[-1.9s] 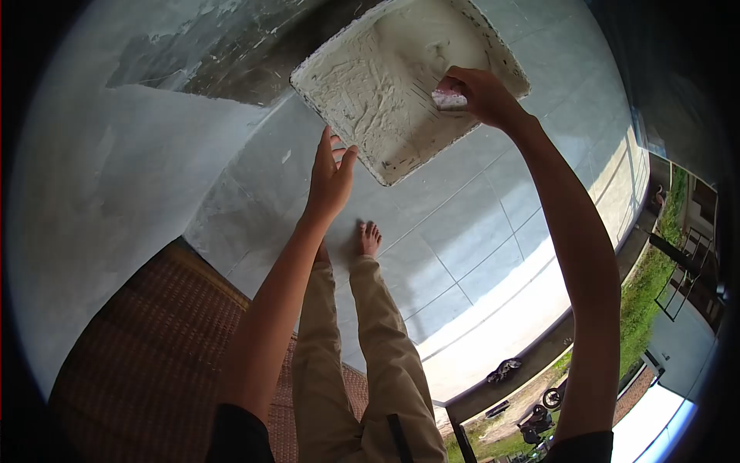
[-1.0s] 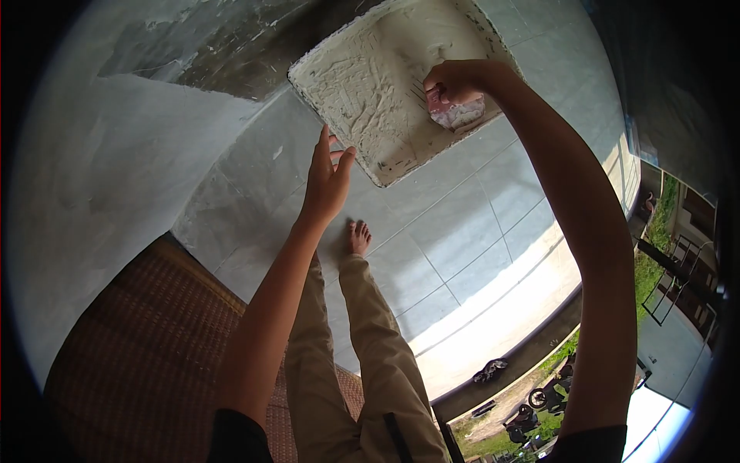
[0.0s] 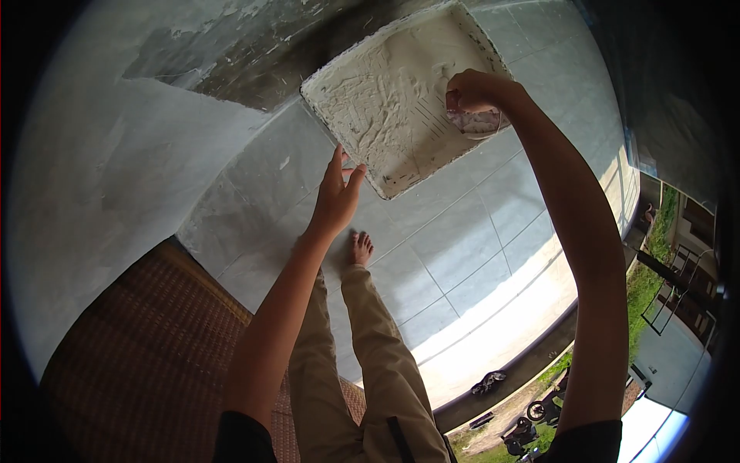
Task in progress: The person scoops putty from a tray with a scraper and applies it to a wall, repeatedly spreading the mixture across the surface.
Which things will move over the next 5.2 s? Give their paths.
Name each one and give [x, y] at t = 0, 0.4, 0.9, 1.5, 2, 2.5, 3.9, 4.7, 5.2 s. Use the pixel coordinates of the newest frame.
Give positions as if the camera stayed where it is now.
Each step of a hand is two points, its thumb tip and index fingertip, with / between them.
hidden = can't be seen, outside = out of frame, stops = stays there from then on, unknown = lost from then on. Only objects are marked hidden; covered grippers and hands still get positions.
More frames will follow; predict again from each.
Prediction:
red plastic putty scraper: [473, 118] [466, 120] [575, 73] hidden hidden hidden hidden hidden hidden
right hand: [464, 105]/[457, 105] [466, 110]/[456, 106] [609, 56]/[558, 11] unknown

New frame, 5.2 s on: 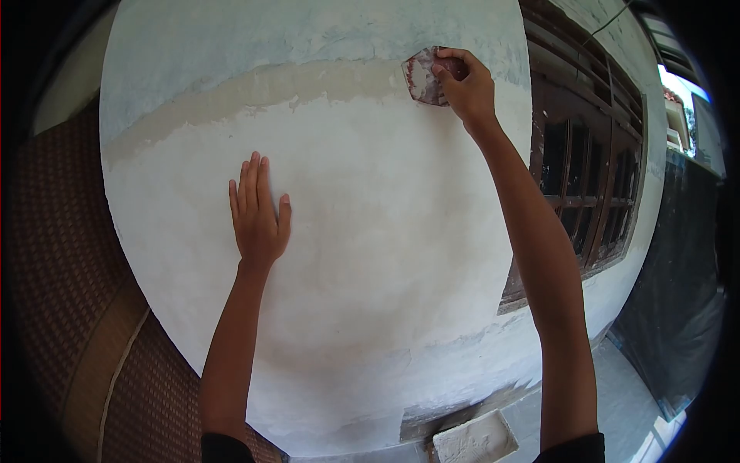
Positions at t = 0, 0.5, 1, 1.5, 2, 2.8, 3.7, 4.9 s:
red plastic putty scraper: [430, 75] [441, 75] [457, 80] [451, 80] [425, 90] [425, 83] [457, 75] [441, 73]
right hand: [436, 68]/[439, 55] [447, 68]/[452, 59] [464, 71]/[469, 63] [460, 72]/[465, 64] [433, 85]/[438, 76] [432, 78]/[438, 68] [464, 70]/[470, 60] [445, 66]/[451, 58]

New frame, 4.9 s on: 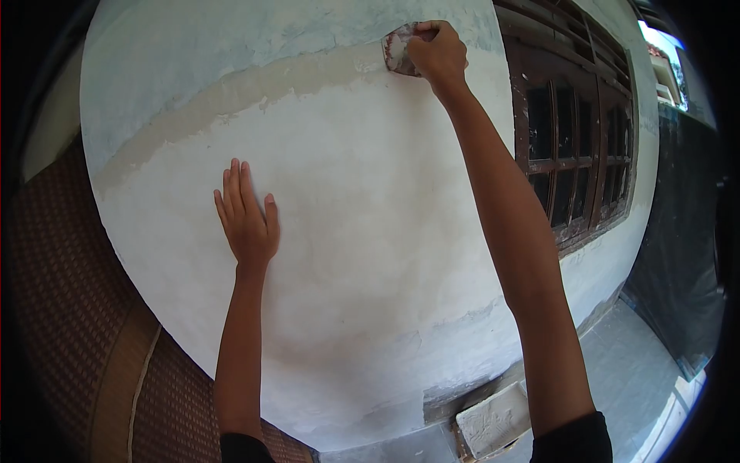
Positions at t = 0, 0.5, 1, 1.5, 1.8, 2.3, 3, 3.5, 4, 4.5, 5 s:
red plastic putty scraper: [406, 50] [388, 57] [401, 64] [418, 57] [389, 60] [429, 63] [404, 65] [414, 63] [427, 72] [423, 67] [430, 74]
right hand: [408, 42]/[413, 33] [403, 50]/[410, 38] [411, 57]/[416, 45] [421, 51]/[427, 40] [400, 51]/[405, 40] [430, 54]/[436, 44] [415, 55]/[419, 45] [419, 55]/[423, 47] [433, 62]/[438, 54] [428, 59]/[433, 48] [435, 65]/[441, 56]

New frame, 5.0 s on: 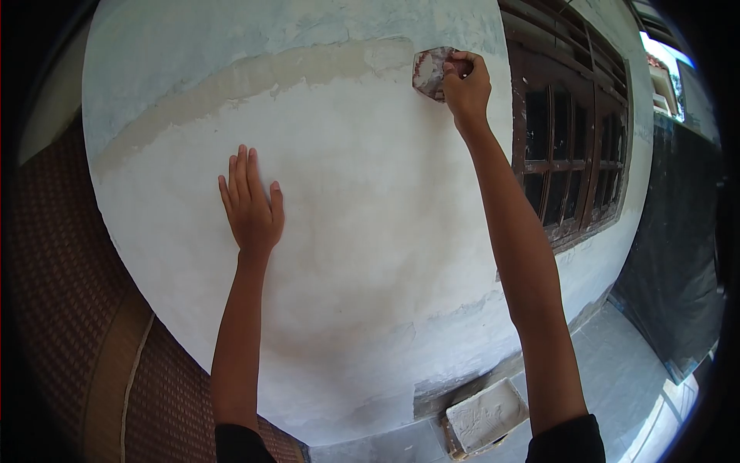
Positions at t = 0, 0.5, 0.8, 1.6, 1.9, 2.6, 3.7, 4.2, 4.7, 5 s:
red plastic putty scraper: [437, 73] [439, 65] [441, 72] [426, 72] [414, 66] [441, 67] [423, 55] [435, 60] [464, 89] [512, 199]
right hand: [443, 65]/[449, 56] [449, 60]/[454, 53] [448, 63]/[453, 55] [438, 63]/[442, 57] [431, 60]/[434, 54] [447, 54]/[450, 47] [434, 43]/[437, 37] [445, 49]/[449, 43] [477, 81]/[482, 74] [525, 190]/[532, 182]

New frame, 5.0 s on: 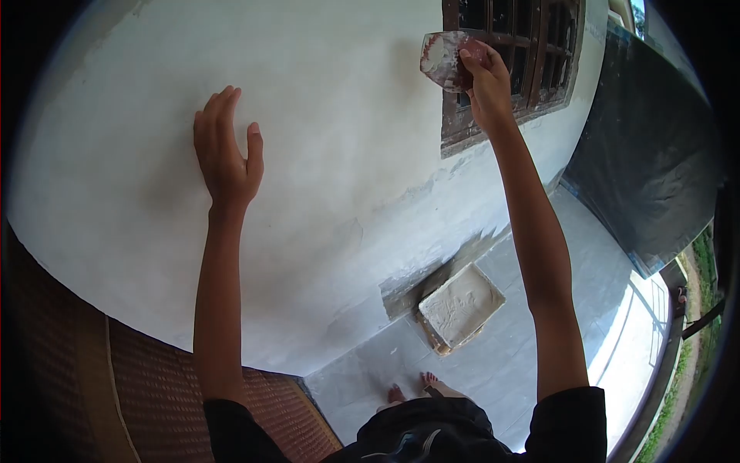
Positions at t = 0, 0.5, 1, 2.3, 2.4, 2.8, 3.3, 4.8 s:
red plastic putty scraper: [449, 61] [494, 239] [488, 298] [475, 307] [475, 308] [474, 311] [473, 314] [465, 279]
left hand: [251, 125]/[240, 92] [406, 262]/[406, 250] [435, 322]/[433, 313] [442, 335]/[431, 324] [442, 335]/[431, 324] [442, 335]/[431, 324] [442, 335]/[432, 323] [402, 281]/[399, 269]
right hand: [464, 50]/[471, 44] [504, 231]/[505, 226] [494, 292]/[496, 289] [478, 302]/[475, 300] [477, 304]/[473, 302] [476, 308]/[471, 307] [474, 312]/[468, 313] [472, 276]/[463, 268]

